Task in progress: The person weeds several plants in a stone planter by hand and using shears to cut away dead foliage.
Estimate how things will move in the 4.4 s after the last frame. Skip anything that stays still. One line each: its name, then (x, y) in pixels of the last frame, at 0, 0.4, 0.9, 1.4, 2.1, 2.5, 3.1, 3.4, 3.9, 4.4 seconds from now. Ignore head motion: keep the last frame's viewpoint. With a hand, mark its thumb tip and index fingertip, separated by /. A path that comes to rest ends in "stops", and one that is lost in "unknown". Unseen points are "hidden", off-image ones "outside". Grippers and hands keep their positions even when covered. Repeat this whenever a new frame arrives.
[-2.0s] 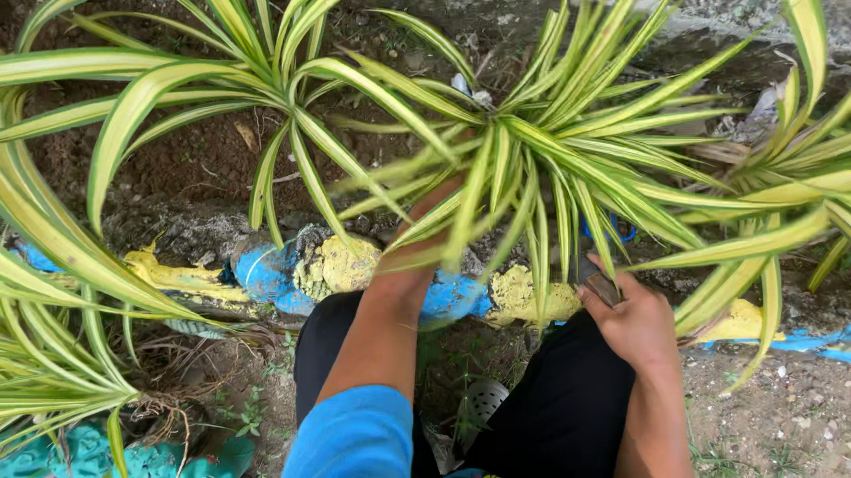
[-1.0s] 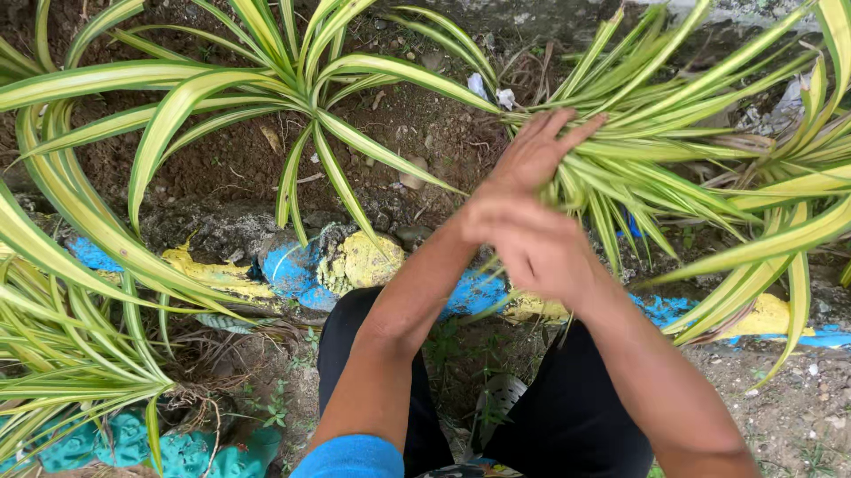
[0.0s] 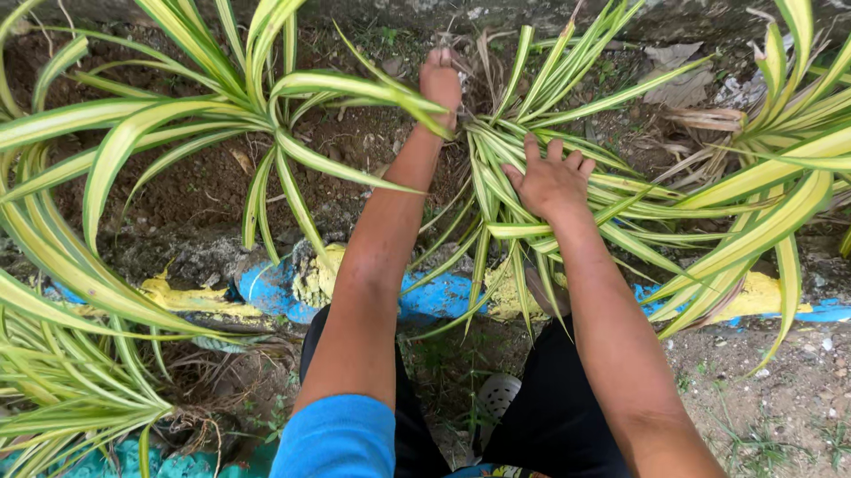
bunch of dry brown leaves: (481, 73) (483, 72) (471, 66) (489, 81) (494, 35) (486, 32) (474, 27) (475, 80) (473, 78) (450, 55)
left hand: (437, 48)/(449, 56) (487, 70)/(484, 73) (484, 93)/(485, 92) (478, 80)/(451, 80) (491, 18)/(484, 27) (494, 76)/(487, 79) (488, 28)/(483, 41) (469, 84)/(467, 82) (475, 91)/(463, 89) (443, 37)/(451, 51)

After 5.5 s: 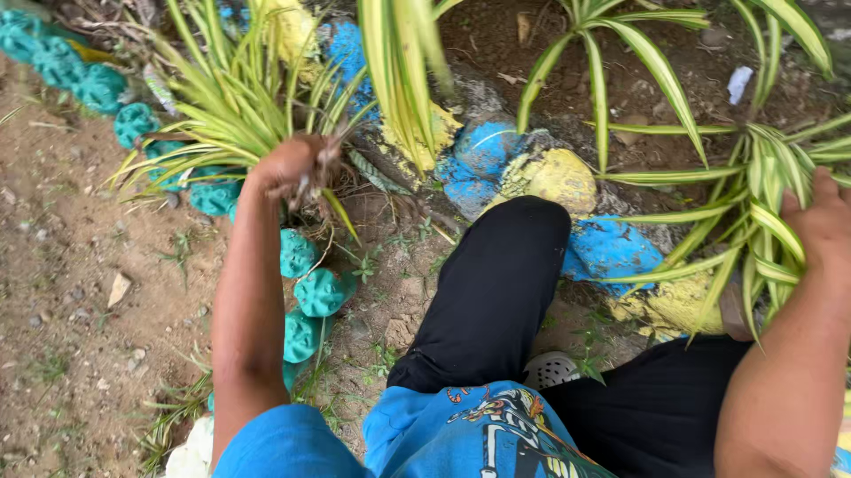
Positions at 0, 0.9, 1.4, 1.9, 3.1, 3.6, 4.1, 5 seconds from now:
rusty wooden-handled knife: (735, 308) hidden hidden hidden (806, 324) (730, 268) (801, 316) (840, 309)
bunch of dry brown leaves: (316, 170) (375, 202) stops
small white scrap: (739, 84) (696, 96) (665, 105) hidden hidden hidden hidden hidden
green and yellow striped spider plant: (774, 173) (835, 185) (842, 197) outside stops
left hand: (314, 153)/(328, 161) (754, 100)/(793, 86) (663, 101)/(676, 101) (398, 260)/(390, 235) (674, 149)/(684, 123) (764, 182)/(759, 158) (749, 168)/(761, 141) (650, 153)/(646, 146)
right hand: (778, 197)/(822, 166) (823, 208)/outside (840, 205)/outside (730, 342)/(753, 301) (827, 371)/(839, 325) (756, 329)/(769, 284) (813, 362)/(849, 324) outside

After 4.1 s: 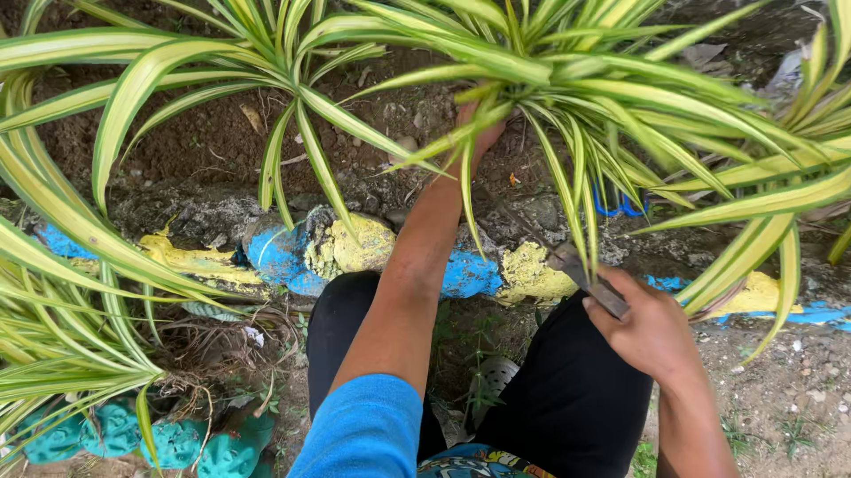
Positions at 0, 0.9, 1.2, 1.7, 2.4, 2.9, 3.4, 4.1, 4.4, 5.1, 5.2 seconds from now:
rusty wooden-handled knife: (572, 263) (580, 253) (550, 238) (514, 225) (514, 255) (611, 246) (598, 232) (584, 243) (590, 269) (447, 207) (470, 201)
left hand: (504, 130)/(500, 103) (427, 161)/(424, 154) (419, 134)/(421, 112) (411, 154)/(404, 124) (389, 149)/(372, 123) (451, 200)/(434, 162) (505, 180)/(503, 141) (494, 125)/(496, 105) (485, 105)/(483, 95) (386, 127)/(379, 106) (392, 129)/(387, 115)
right hand: (588, 308)/(592, 261) (598, 281)/(586, 240) (542, 251)/(538, 221) (511, 239)/(524, 205) (536, 282)/(519, 244) (627, 281)/(637, 237) (605, 273)/(621, 236) (587, 262)/(592, 232) (606, 310)/(604, 259) (474, 245)/(464, 210) (469, 230)/(471, 192)

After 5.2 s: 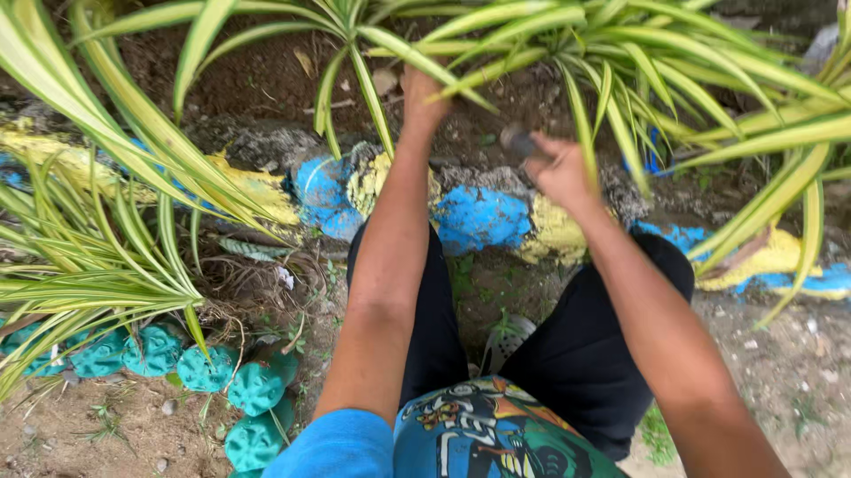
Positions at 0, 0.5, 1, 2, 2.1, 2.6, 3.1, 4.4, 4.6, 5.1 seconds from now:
rusty wooden-handled knife: (519, 141) (524, 120) (505, 118) (492, 120) (519, 119) (464, 110) (517, 126) (552, 167) (522, 160) (519, 149)
left hand: (442, 79)/(439, 65) (444, 86)/(437, 68) (435, 82)/(426, 60) (445, 74)/(442, 53) (447, 76)/(439, 59) (454, 87)/(442, 66) (453, 84)/(445, 58) (462, 100)/(459, 70) (459, 103)/(449, 77) (473, 111)/(474, 92)
right hand: (515, 169)/(521, 132) (531, 142)/(534, 111) (511, 146)/(518, 113) (502, 151)/(496, 108) (520, 152)/(528, 110) (461, 134)/(463, 88) (526, 165)/(529, 118) (554, 199)/(560, 155) (544, 208)/(528, 165) (536, 189)/(523, 148)

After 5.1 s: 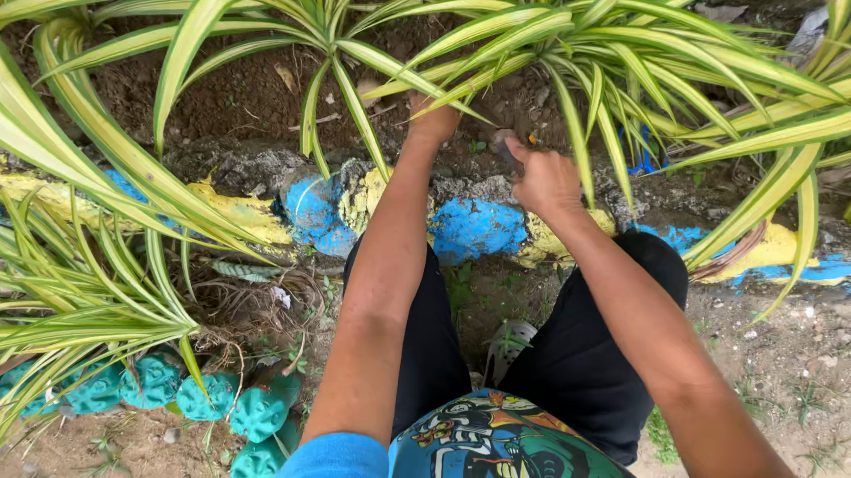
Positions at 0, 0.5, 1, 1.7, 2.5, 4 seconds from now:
rusty wooden-handled knife: (507, 146) (584, 175) (613, 161) (621, 159) (511, 155) (461, 108)
left hand: (458, 108)/(458, 88) (494, 166)/(498, 107) (495, 118)/(496, 102) (469, 75)/(461, 72) (434, 86)/(430, 84) (434, 85)/(431, 83)
right hand: (527, 185)/(512, 144) (601, 188)/(584, 151) (640, 190)/(608, 152) (640, 196)/(632, 153) (534, 195)/(517, 154) (455, 123)/(459, 93)

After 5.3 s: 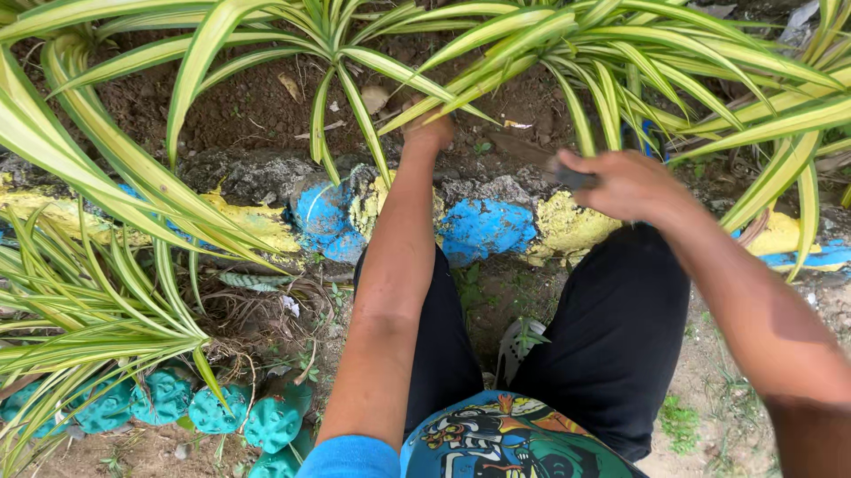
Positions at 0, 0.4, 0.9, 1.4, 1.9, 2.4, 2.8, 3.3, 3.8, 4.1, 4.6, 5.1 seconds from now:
rusty wooden-handled knife: (566, 174) (556, 183) (498, 152) (480, 110) (605, 171) (680, 181) (651, 142) (650, 160) (643, 157) (667, 188) (650, 169) (631, 153)
green and yellow striped spider plant: (565, 29) (565, 29) (565, 29) (565, 29) (565, 29) (556, 35) (522, 24) (520, 28) (526, 32) (519, 34) stops
left hand: (441, 117)/(439, 96) (428, 107)/(414, 83) (431, 106)/(415, 88) (436, 109)/(428, 95) (492, 125)/(494, 109) (575, 78)/(581, 58) (557, 53)/(565, 31) (549, 55)/(559, 34) (547, 60)/(557, 37) (544, 68)/(555, 46) (541, 62)/(547, 45) (549, 71)/(568, 45)
right hand: (576, 200)/(557, 157) (556, 206)/(544, 161) (499, 173)/(493, 149) (476, 132)/(480, 103) (619, 203)/(612, 169) (708, 209)/(691, 196) (670, 147)/(655, 153) (675, 166)/(645, 177) (654, 150)/(640, 149) (702, 192)/(677, 192) (682, 166)/(655, 170) (653, 156)/(631, 161)

